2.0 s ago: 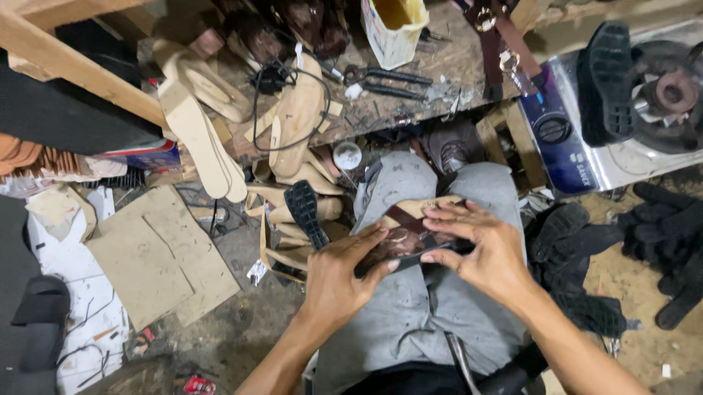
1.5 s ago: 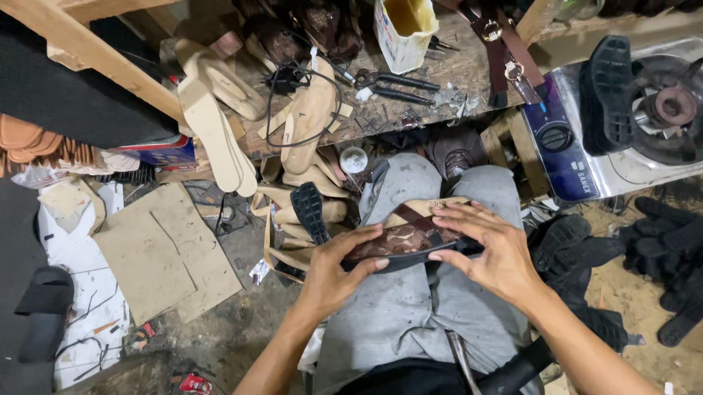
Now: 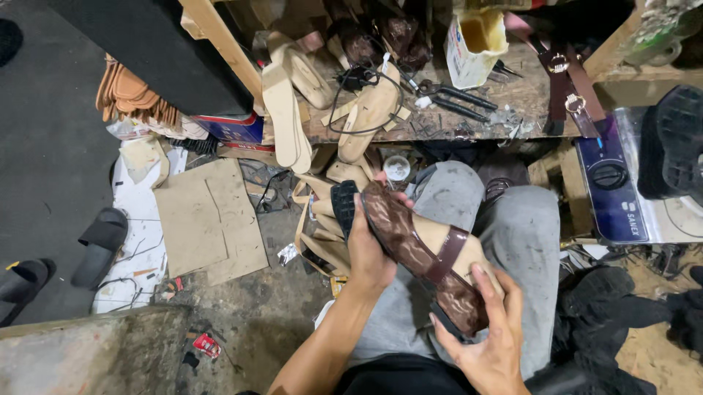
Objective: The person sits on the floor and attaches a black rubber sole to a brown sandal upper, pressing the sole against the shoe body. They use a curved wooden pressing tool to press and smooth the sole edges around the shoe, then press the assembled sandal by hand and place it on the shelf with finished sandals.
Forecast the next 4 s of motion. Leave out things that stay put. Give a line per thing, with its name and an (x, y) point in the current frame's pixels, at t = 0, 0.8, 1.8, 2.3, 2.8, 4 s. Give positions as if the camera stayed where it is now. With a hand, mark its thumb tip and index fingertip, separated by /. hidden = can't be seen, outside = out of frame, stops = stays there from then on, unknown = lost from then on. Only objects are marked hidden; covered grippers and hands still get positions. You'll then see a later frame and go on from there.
brown buckled shoe with black sole on a last: (426, 258) (447, 285) (440, 318) (441, 331) (451, 333) (469, 326)
curved cobbler's hammer with black handle: (558, 379) hidden outside (544, 343) (544, 289) (584, 300)
left hand: (357, 196)/(384, 175) (402, 213)/(433, 195) (479, 238)/(487, 259) (467, 224)/(486, 270) (468, 230)/(493, 280) (482, 240)/(502, 291)
right hand: (434, 316)/(477, 265) (466, 361)/(435, 297) outside/(520, 386) (516, 362)/(510, 344) (543, 334)/(523, 318) (545, 346)/(545, 333)

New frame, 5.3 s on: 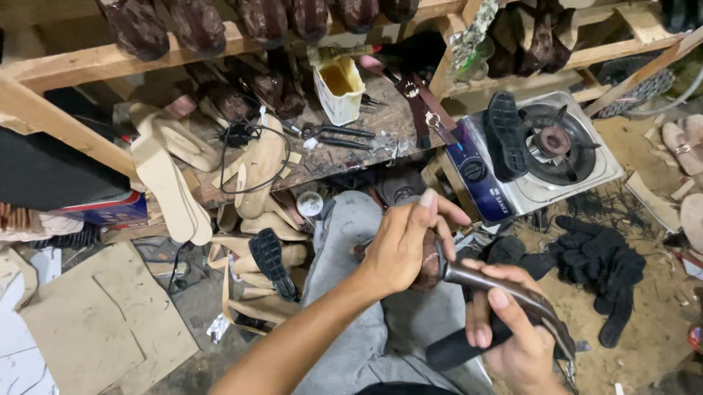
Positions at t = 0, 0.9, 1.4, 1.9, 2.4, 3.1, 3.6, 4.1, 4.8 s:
brown buckled shoe with black sole on a last: (426, 263) (387, 269) (385, 268) (419, 309) (404, 303) (399, 308) (403, 314) (409, 331) (421, 355)
curved cobbler's hammer with black handle: (514, 298) outside (549, 389) (533, 363) outside outside outside (541, 357) (524, 326)
left hand: (432, 188)/(467, 220) (460, 268)/(468, 307) (457, 276)/(467, 312) (399, 288)/(404, 253) (410, 305)/(408, 297) (413, 326)/(405, 306) (418, 339)/(403, 313) (427, 360)/(405, 332) (444, 386)/(414, 365)
right hand: (502, 298)/(492, 272) (513, 377)/(504, 348) (494, 379)/(491, 352) (498, 368)/(490, 344) outside/(500, 385) outside outside/(498, 394) (491, 363)/(488, 352) (475, 333)/(475, 316)

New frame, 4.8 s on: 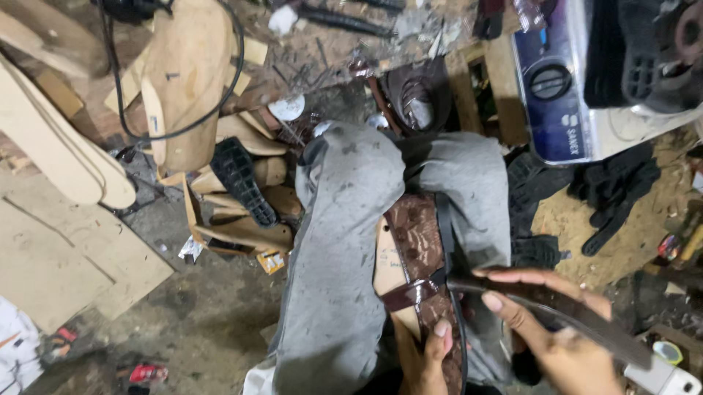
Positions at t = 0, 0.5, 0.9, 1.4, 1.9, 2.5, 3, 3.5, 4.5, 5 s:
brown buckled shoe with black sole on a last: (417, 287) (421, 274) (419, 306) (406, 310) (424, 318) (434, 318) (440, 314) (407, 296) (441, 297) (435, 300)
curved cobbler's hammer with black handle: (551, 305) (550, 256) (508, 282) (508, 296) (538, 314) (542, 319) (571, 303) (521, 240) (534, 299) (575, 323)
left hand: (441, 326)/(407, 289) (441, 307)/(425, 273) (402, 299)/(389, 252) (430, 238)/(426, 226) (448, 257)/(442, 244) (453, 268)/(451, 252) (463, 277)/(458, 258) (416, 213)/(420, 220) (455, 297)/(451, 294) (458, 324)/(452, 321)
right hand: (491, 302)/(493, 280) (490, 262)/(489, 241) (503, 276)/(480, 259) (485, 295)/(470, 273) (505, 316)/(494, 296) (526, 320)/(509, 299) (537, 307)/(522, 286) (486, 243)/(468, 227) (536, 299)/(519, 277) (525, 327)/(520, 300)

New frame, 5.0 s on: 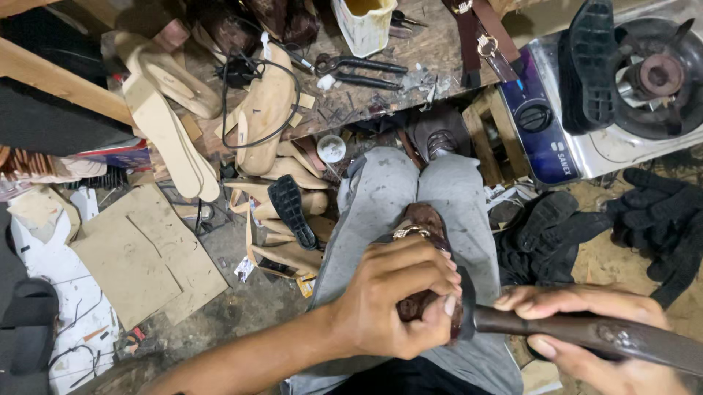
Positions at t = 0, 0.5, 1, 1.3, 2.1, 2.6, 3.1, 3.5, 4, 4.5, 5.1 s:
brown buckled shoe with black sole on a last: (426, 274) (419, 268) (424, 288) (422, 282) (429, 293) (429, 289) (420, 304) (430, 295) (441, 308) (448, 327) (453, 340)
curved cobbler's hammer with black handle: (588, 332) (555, 304) (541, 373) (542, 377) (518, 307) (518, 314) (516, 333) (520, 303) (535, 291) (533, 250) (506, 193)
left hand: (448, 299)/(440, 291) (437, 312)/(435, 307) (419, 312)/(434, 302) (429, 314)/(425, 287) (435, 332)/(430, 308) (430, 324)/(427, 302) (424, 340)/(426, 316) (432, 331)/(423, 302) (447, 344)/(447, 324) (454, 373)/(445, 344) (460, 391)/(424, 339)
right hand: (536, 337)/(529, 308) (527, 315)/(509, 293) (527, 369)/(501, 354) (502, 386)/(498, 365) (479, 338)/(472, 318) (494, 318)/(492, 304) (496, 327)/(478, 311) (499, 305)/(490, 291) (504, 304)/(507, 289) (504, 284)/(501, 269) (474, 243)/(474, 230)

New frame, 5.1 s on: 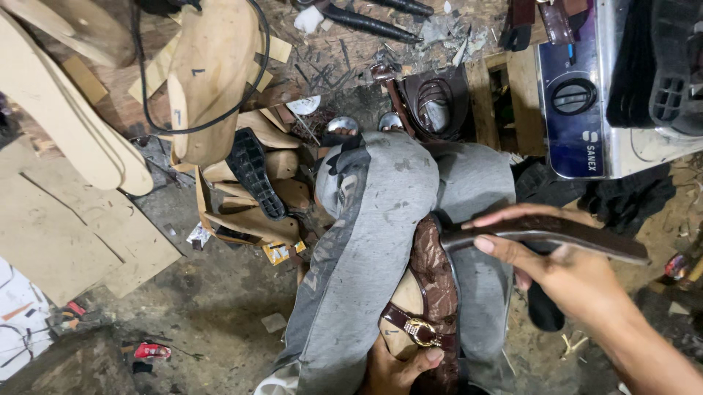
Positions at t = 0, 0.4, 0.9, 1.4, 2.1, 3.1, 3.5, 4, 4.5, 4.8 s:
brown buckled shoe with black sole on a last: (426, 305) (402, 269) (364, 266) (369, 241) (391, 248) (459, 271) (419, 240) (395, 248) (404, 266) (405, 266)
curved cobbler's hammer with black handle: (546, 230) (529, 236) outside outside outside outside outside (489, 392) (536, 379) (515, 369)
left hand: (431, 353)/(398, 301) (405, 307)/(395, 271) (323, 299)/(323, 248) (289, 238)/(280, 179) (297, 248)/(289, 186) (402, 299)/(414, 229) (415, 289)/(400, 233) (395, 284)/(379, 244) (406, 307)/(395, 274) (409, 307)/(398, 278)
right hand: (473, 243)/(471, 222) (456, 209)/(454, 193) (456, 315)/(470, 244) (437, 276)/(478, 241) (453, 277)/(489, 247) (535, 271)/(588, 209) (463, 289)/(463, 266) (480, 372)/(476, 350) (474, 342)/(466, 318) (451, 340)/(443, 311)

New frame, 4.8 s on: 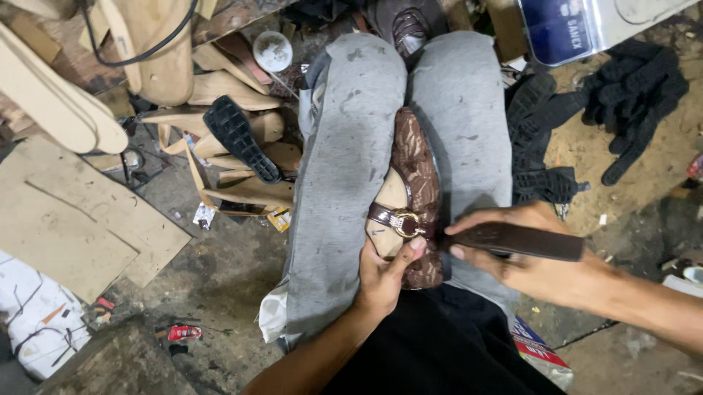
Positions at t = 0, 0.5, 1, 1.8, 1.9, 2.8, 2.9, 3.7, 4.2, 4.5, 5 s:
brown buckled shoe with black sole on a last: (409, 203) (406, 196) (401, 196) (414, 206) (412, 206) (426, 214) (426, 216) (406, 240) (422, 242) (434, 249) (439, 251)
curved cobbler's hammer with black handle: (514, 240) (528, 239) (526, 275) (530, 246) (528, 244) (540, 164) (536, 141) (527, 244) (547, 236) (566, 210) (568, 173)
left hand: (418, 241)/(404, 217) (409, 234)/(400, 212) (404, 232)/(397, 210) (415, 242)/(407, 215) (413, 242)/(399, 213) (431, 248)/(416, 221) (431, 248)/(423, 228) (404, 135)/(430, 146) (409, 123)/(452, 162) (419, 134)/(461, 176) (426, 140)/(467, 182)
right hand: (459, 255)/(448, 229) (482, 233)/(467, 221) (480, 273)/(473, 259) (485, 245)/(481, 229) (487, 250)/(481, 235) (489, 189)/(486, 168) (478, 183)/(475, 160) (503, 217)/(482, 202) (502, 238)/(496, 222) (511, 228)/(507, 210) (513, 211)/(504, 191)

